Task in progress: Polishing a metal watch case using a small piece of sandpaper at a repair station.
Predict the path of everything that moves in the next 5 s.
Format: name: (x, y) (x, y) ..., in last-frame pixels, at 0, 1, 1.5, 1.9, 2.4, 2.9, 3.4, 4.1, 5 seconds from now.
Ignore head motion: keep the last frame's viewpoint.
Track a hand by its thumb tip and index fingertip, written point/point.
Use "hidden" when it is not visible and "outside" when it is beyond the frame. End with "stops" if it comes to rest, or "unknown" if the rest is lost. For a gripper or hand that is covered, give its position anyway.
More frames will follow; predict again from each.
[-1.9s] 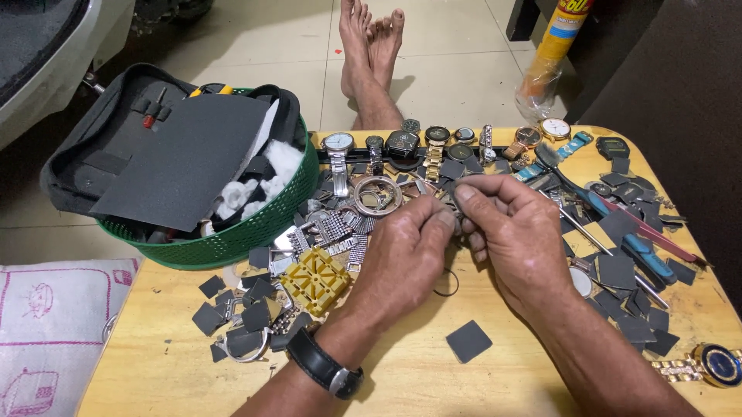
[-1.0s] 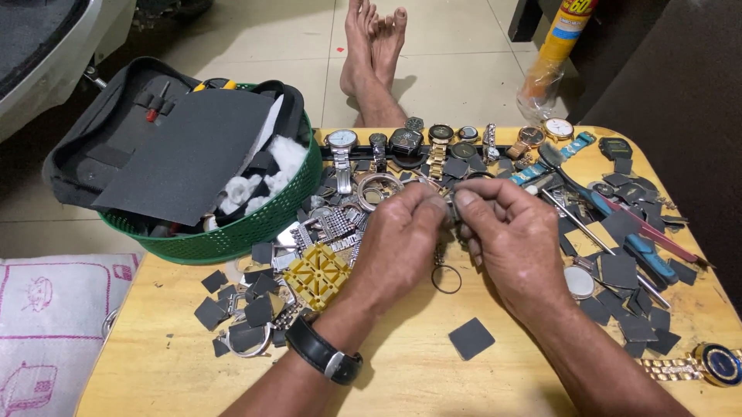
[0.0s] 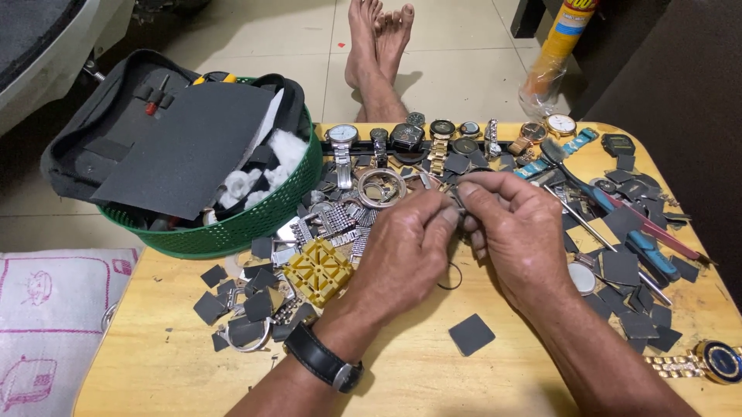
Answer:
left hand: (446, 213)/(463, 223) (446, 212)/(458, 222) (441, 210)/(456, 222) (442, 213)/(454, 223) (437, 205)/(449, 216) (440, 213)/(451, 222) stops

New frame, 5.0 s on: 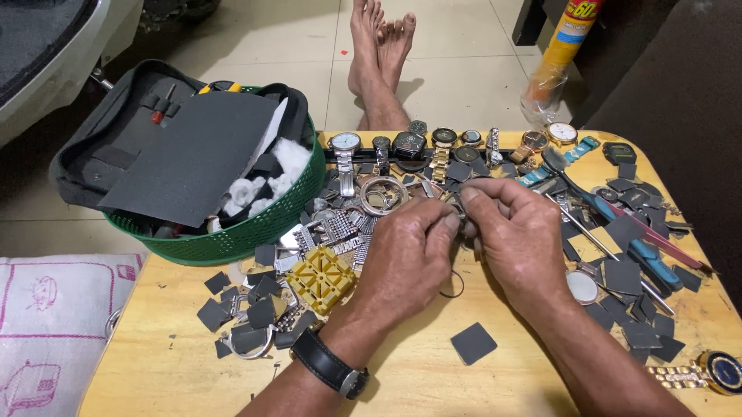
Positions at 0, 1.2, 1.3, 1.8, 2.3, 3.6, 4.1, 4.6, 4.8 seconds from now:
right hand: (471, 195)/(466, 187) (462, 200)/(458, 190) (466, 195)/(462, 184) (462, 198)/(458, 192) (464, 199)/(460, 190) (461, 208)/(453, 193) (466, 205)/(457, 191) (460, 203)/(451, 189) (461, 200)/(453, 187)

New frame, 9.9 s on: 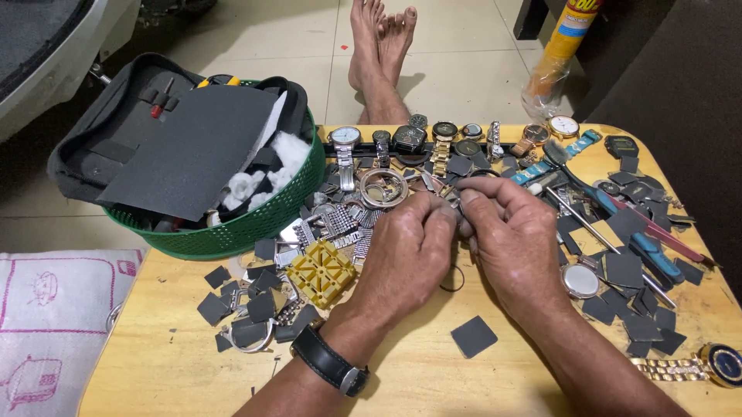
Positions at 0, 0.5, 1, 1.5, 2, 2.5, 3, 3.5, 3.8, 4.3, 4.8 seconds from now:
small metal watch case: (457, 205) (456, 208) (452, 209) (453, 210) (451, 210) stops
left hand: (445, 215)/(457, 228) (442, 221)/(455, 228) (438, 218)/(451, 229) (440, 218)/(452, 227) (441, 215)/(455, 227) (446, 218)/(447, 235) (438, 221)/(442, 237) (426, 216)/(441, 227) (424, 212)/(439, 223) (432, 217)/(449, 230) (431, 217)/(445, 231)
right hand: (471, 197)/(463, 184) (467, 201)/(458, 188) (462, 203)/(453, 189) (465, 205)/(454, 191) (467, 207)/(454, 193) (458, 209)/(450, 198) (454, 212)/(443, 203) (457, 212)/(446, 199) stops

